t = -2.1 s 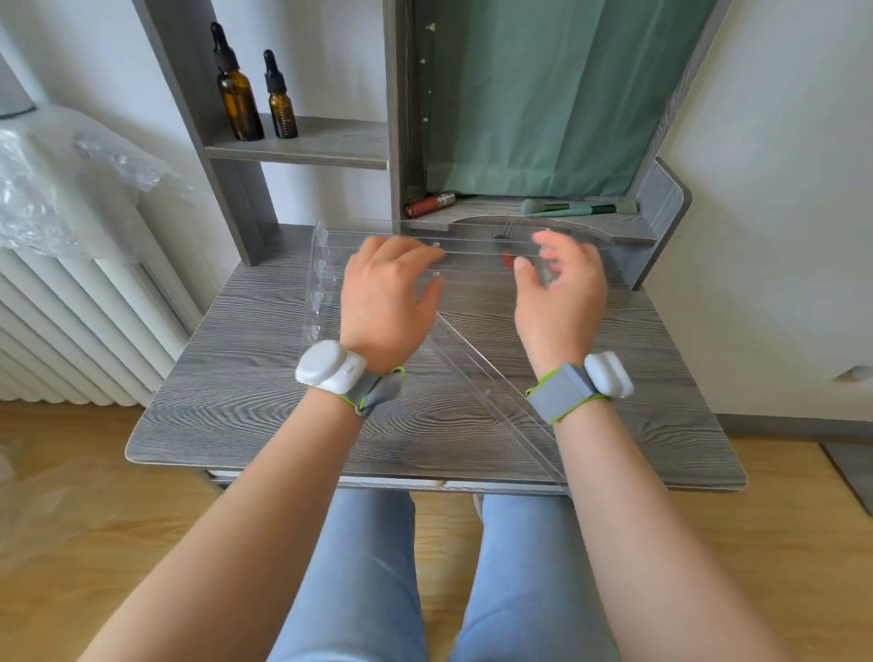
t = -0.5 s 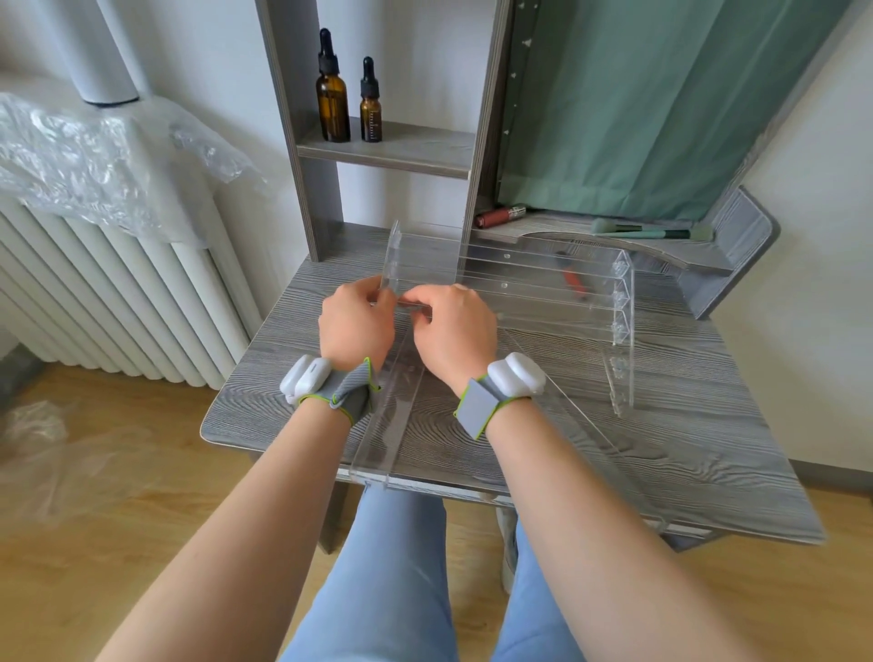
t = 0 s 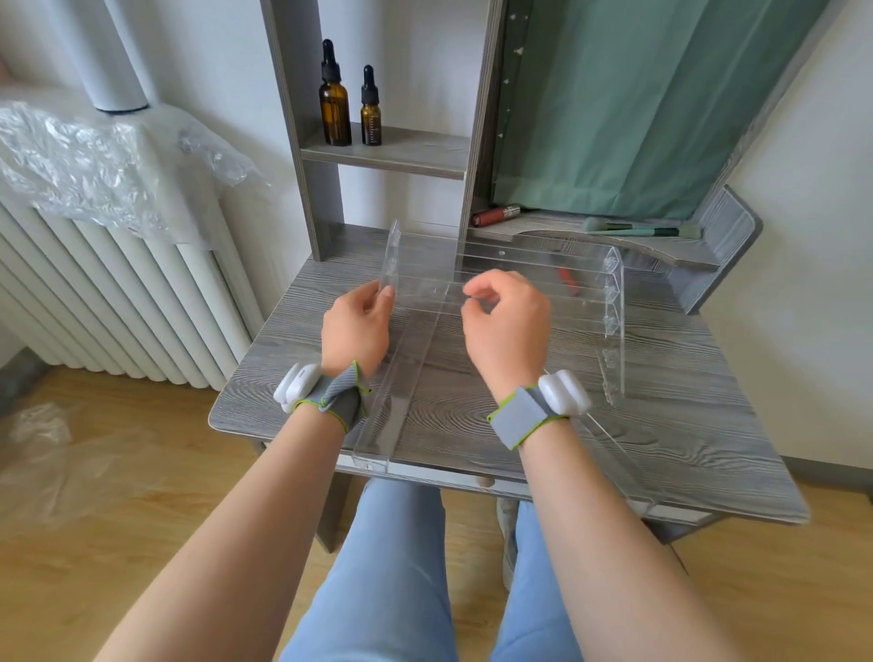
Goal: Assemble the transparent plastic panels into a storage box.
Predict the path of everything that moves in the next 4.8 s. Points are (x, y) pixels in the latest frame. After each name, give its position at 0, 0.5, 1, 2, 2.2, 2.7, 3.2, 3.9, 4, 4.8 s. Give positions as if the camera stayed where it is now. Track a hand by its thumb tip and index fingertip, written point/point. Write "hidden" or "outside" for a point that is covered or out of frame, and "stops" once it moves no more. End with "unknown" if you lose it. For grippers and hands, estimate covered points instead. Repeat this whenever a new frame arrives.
clear plastic panel: (589, 434) (581, 423) (578, 386) (503, 339) (498, 337) (495, 338) (495, 334) (490, 334) (490, 334) (521, 331)
left hand: (388, 285)/(388, 305) (404, 302)/(406, 288) (382, 333)/(398, 299) (385, 338)/(393, 300) (381, 339)/(391, 299) (376, 343)/(395, 297) (372, 342)/(395, 297) (372, 337)/(396, 300) (372, 338)/(396, 301) (409, 309)/(403, 270)
right hand: (476, 306)/(463, 296) (506, 360)/(495, 338) (490, 345)/(467, 317) (454, 342)/(413, 303) (455, 344)/(408, 321) (454, 338)/(412, 325) (453, 336)/(410, 323) (454, 338)/(412, 318) (452, 337)/(410, 318) (460, 337)/(431, 298)

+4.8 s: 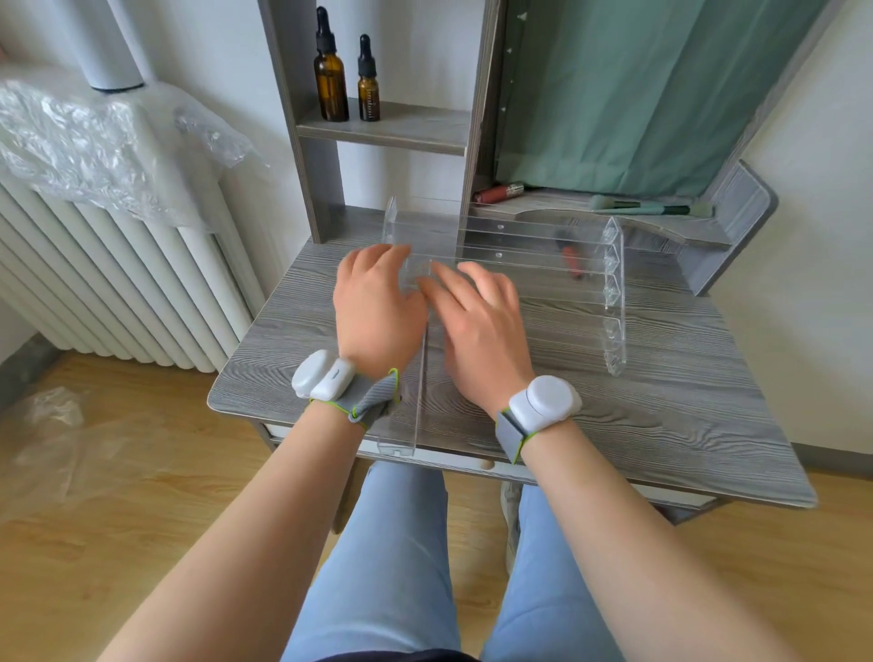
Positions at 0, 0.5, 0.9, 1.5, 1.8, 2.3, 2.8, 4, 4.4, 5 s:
clear plastic panel: (518, 308) (485, 305) (495, 309) (489, 305) (489, 307) (487, 311) (486, 308) stops
clear plastic panel: (408, 375) (408, 375) (408, 375) (408, 375) (408, 375) (408, 375) (408, 375) (442, 405) (481, 396) (501, 357)
left hand: (408, 291)/(403, 250) (569, 320)/(589, 289) (583, 336)/(588, 336) (572, 326)/(580, 324) (572, 322)/(579, 322) (580, 324)/(592, 326) (589, 328)/(600, 320) (445, 332)/(413, 318) (413, 326)/(411, 325) (368, 329)/(372, 308)
right hand: (461, 319)/(431, 279) (628, 302)/(629, 274) (635, 311)/(624, 297) (627, 322)/(605, 307) (627, 322)/(604, 310) (625, 322)/(600, 305) (625, 324)/(602, 307) (460, 324)/(456, 337) (433, 334)/(441, 335) (477, 355)/(442, 316)

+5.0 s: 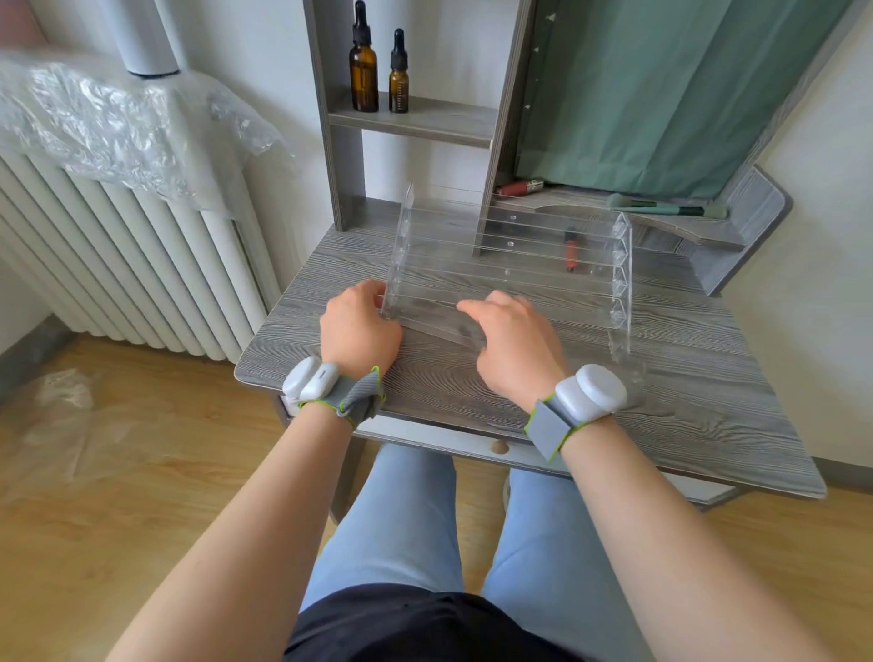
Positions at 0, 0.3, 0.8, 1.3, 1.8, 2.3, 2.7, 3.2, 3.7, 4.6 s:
clear plastic panel: (507, 289) (515, 290) (527, 292) (530, 293) (509, 285) (509, 288) (508, 290) (504, 292) (505, 290) (496, 297)
clear plastic panel: (518, 344) (521, 312) (514, 319) (509, 320) (505, 321) (505, 322) stops
left hand: (390, 311)/(394, 291) (382, 319)/(396, 298) (392, 316)/(396, 297) (392, 319)/(396, 296) (383, 314)/(392, 302) (378, 293)/(381, 317) (384, 286)/(386, 304) (382, 300)/(387, 296) (394, 298)/(388, 282) (592, 349)/(596, 346)
right hand: (496, 339)/(463, 301) (503, 322)/(458, 282) (495, 335)/(454, 300) (496, 331)/(456, 310) (503, 339)/(460, 320) (503, 341)/(464, 324) (500, 347)/(468, 334) (499, 351)/(469, 341) (493, 351)/(465, 343) (640, 312)/(625, 299)

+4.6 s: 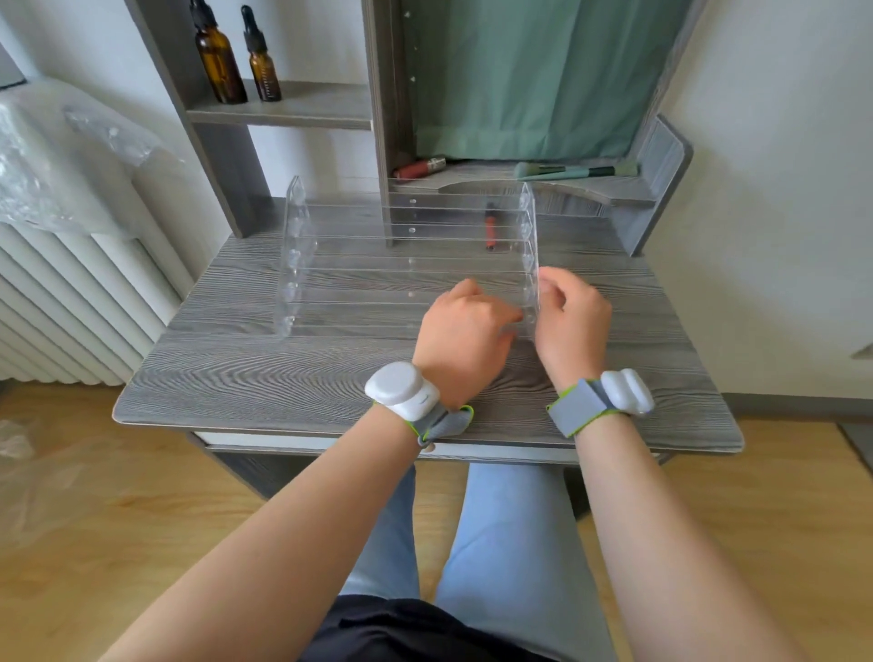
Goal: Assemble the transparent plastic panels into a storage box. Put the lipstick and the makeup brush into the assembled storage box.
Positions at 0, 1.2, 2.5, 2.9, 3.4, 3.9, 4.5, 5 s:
dark red lipstick with silver end: (419, 168) (419, 168) hidden hidden hidden hidden (378, 138) (352, 176)
green makeup brushes: (576, 171) (576, 171) (576, 171) (557, 172) (558, 178) (570, 167) (486, 148) (477, 167)
left hand: (503, 332)/(508, 327) (442, 274)/(447, 249) (441, 163)/(436, 157) (429, 162)/(432, 166) (435, 160)/(447, 159) (475, 132)/(498, 120) (407, 173)/(425, 162) (393, 205)/(410, 196)
right hand: (551, 285)/(537, 273) (530, 262)/(546, 235) (485, 178)/(490, 163) (571, 177)/(545, 155) (564, 178)/(554, 173) (571, 172)/(560, 173) (481, 146)/(474, 149) (473, 169)/(462, 170)

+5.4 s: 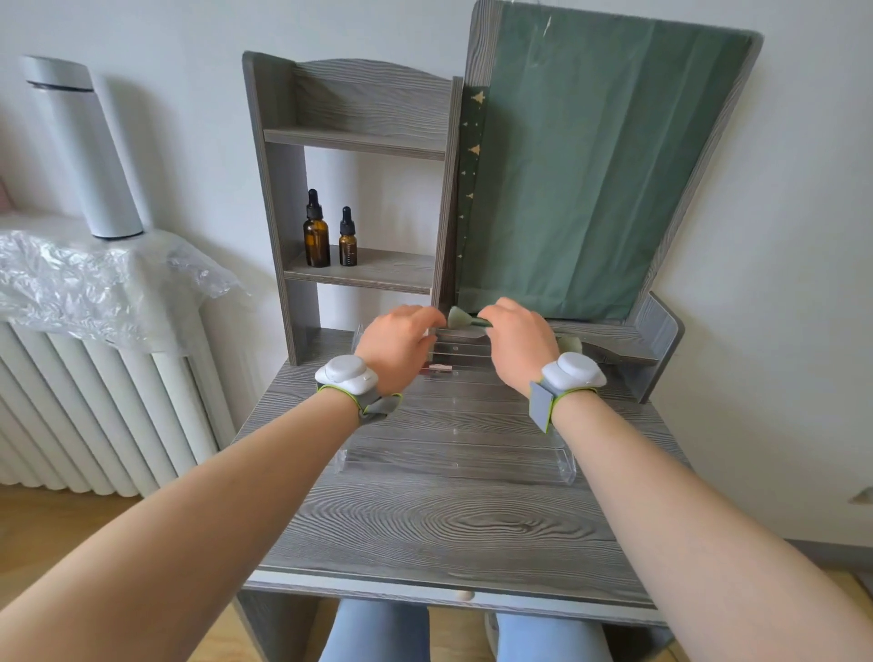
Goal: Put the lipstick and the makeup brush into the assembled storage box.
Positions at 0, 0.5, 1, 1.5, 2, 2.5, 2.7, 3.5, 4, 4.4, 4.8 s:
clear plastic storage rack: (457, 401) (457, 401) (457, 401) (457, 401) (456, 391) (403, 395) (405, 396) (406, 395) (411, 397) (415, 400) (412, 404)
orange-red lip gloss with black cap: (518, 365) (518, 365) (518, 365) (518, 365) (518, 365) (518, 365) (519, 364) (524, 359) (524, 336) (448, 375) (444, 387)
green makeup brushes: (509, 329) (431, 330) (454, 339) (448, 344) (442, 350) stops
left hand: (430, 333)/(439, 320) (397, 342)/(406, 312) (423, 335)/(432, 307) (453, 350)/(463, 332) (536, 386)/(535, 356) (508, 389)/(504, 354) (506, 388)/(504, 354) (506, 388)/(504, 353) (458, 376)/(445, 340) (411, 388)/(393, 345) (409, 393)/(387, 361)
right hand: (500, 328)/(484, 320) (434, 331)/(417, 326) (473, 326)/(452, 310) (490, 341)/(465, 336) (562, 370)/(559, 390) (535, 381)/(528, 355) (524, 377)/(509, 348) (520, 357)/(525, 359) (545, 327)/(537, 333) (470, 358)/(461, 362) (474, 368)/(457, 365)

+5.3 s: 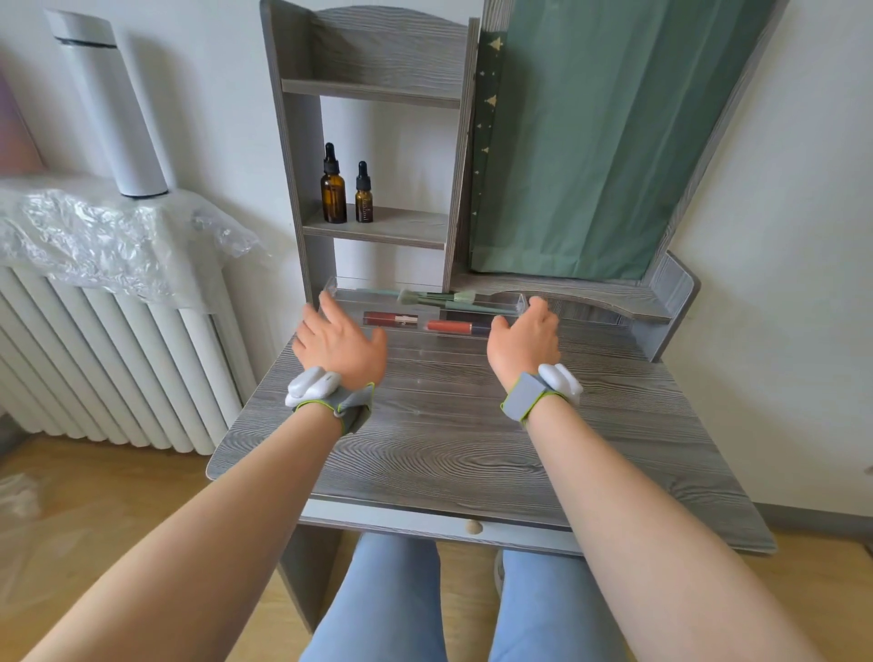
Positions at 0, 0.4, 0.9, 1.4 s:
clear plastic storage rack: (423, 355) (453, 354) (554, 350) (559, 355)
left hand: (378, 334)/(326, 303) (408, 333)/(358, 299) (508, 339)/(465, 296) (512, 350)/(469, 305)
right hand: (503, 320)/(530, 307) (535, 328)/(560, 317) (640, 332)/(660, 327) (639, 331)/(669, 320)

